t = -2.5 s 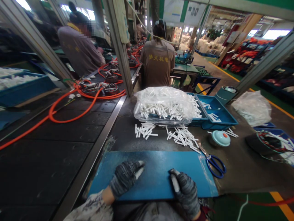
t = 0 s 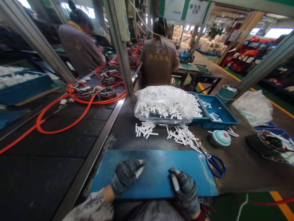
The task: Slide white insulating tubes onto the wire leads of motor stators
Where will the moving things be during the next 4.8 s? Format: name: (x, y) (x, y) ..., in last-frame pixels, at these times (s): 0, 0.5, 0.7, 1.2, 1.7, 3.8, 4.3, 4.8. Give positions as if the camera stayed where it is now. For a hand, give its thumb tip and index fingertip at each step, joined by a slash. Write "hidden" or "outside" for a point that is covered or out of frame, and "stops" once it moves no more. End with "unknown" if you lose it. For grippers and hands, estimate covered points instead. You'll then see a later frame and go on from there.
motor stator with orange cable: (107, 93) (107, 93) (107, 93) (107, 93) (107, 93) (107, 93) (85, 116) (52, 152)

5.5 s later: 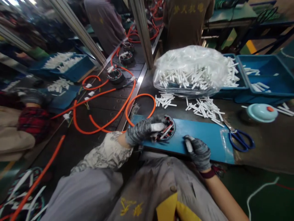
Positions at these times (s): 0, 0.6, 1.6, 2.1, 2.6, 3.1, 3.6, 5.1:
motor stator with orange cable: (134, 113) (164, 123) (163, 124) (164, 124) (158, 130) (159, 127) stops
right hand: (188, 141)/(186, 137) (176, 130)/(170, 121) (163, 123)/(161, 120) (183, 129)/(182, 120) (165, 132)/(166, 128) (164, 136)/(165, 134) (190, 109)/(190, 107) (176, 127)/(176, 134)

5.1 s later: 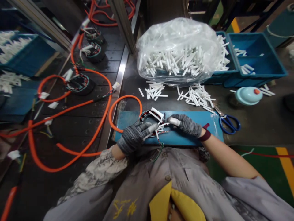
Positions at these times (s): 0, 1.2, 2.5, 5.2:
white insulating tube: (165, 124) (170, 120) (171, 118) hidden
white insulating tube: hidden (179, 126) (167, 128) hidden
left hand: (152, 135)/(157, 125) (157, 132)/(161, 128) (155, 134)/(154, 128) unknown
right hand: (169, 121)/(170, 127) (177, 128)/(176, 124) (181, 123)/(175, 125) (174, 131)/(170, 128)

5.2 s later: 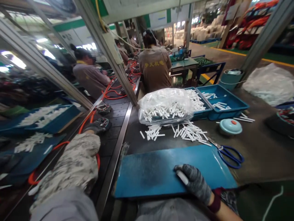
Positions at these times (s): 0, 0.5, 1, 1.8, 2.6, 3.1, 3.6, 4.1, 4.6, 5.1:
motor stator with orange cable: hidden (109, 143) (125, 151) (159, 167) (157, 173) (161, 171) (157, 168) stops
white insulating tube: hidden hidden hidden hidden hidden hidden hidden hidden (183, 157) (177, 164)
right hand: (178, 172)/(174, 169) (180, 174)/(175, 170) (178, 171)/(174, 168) (159, 170)/(156, 166) (158, 173)/(156, 173) (167, 170)/(165, 166) (167, 179)/(169, 176) (191, 137)/(192, 135) (183, 158)/(178, 154) (171, 162)/(167, 157)

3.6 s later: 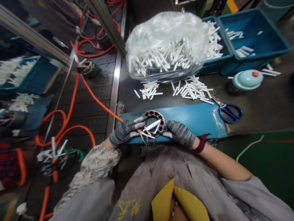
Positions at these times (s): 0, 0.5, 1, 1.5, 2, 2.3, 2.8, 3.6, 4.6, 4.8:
white insulating tube: hidden hidden (180, 114) (172, 121) (167, 123) (168, 125) (169, 125) (159, 128) (172, 116) (172, 115)
white insulating tube: hidden hidden hidden hidden hidden hidden hidden hidden (184, 108) (180, 124)
left hand: (140, 131)/(145, 125) (155, 130)/(155, 120) (151, 133)/(156, 126) (151, 133)/(156, 126) (150, 135)/(155, 128) (149, 134)/(153, 128) (149, 138)/(153, 130) (148, 138)/(151, 129) (161, 133)/(158, 124) (161, 132)/(157, 124)
right hand: (162, 132)/(163, 129) (192, 95)/(193, 93) (180, 115)/(175, 112) (167, 119)/(162, 115) (166, 125)/(166, 125) (163, 123)/(172, 130) (165, 129)/(164, 125) (161, 124)/(164, 134) (186, 111)/(186, 104) (181, 125)/(177, 121)

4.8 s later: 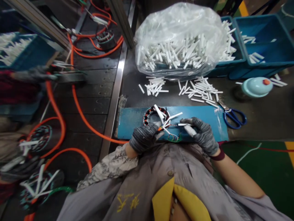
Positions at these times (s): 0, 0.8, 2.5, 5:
motor stator with orange cable: (156, 119) (158, 119) hidden (41, 142)
white insulating tube: (184, 125) (170, 130) hidden hidden
right hand: (185, 126)/(181, 122) (174, 131)/(167, 130) (190, 129)/(180, 126) (188, 128)/(180, 126)

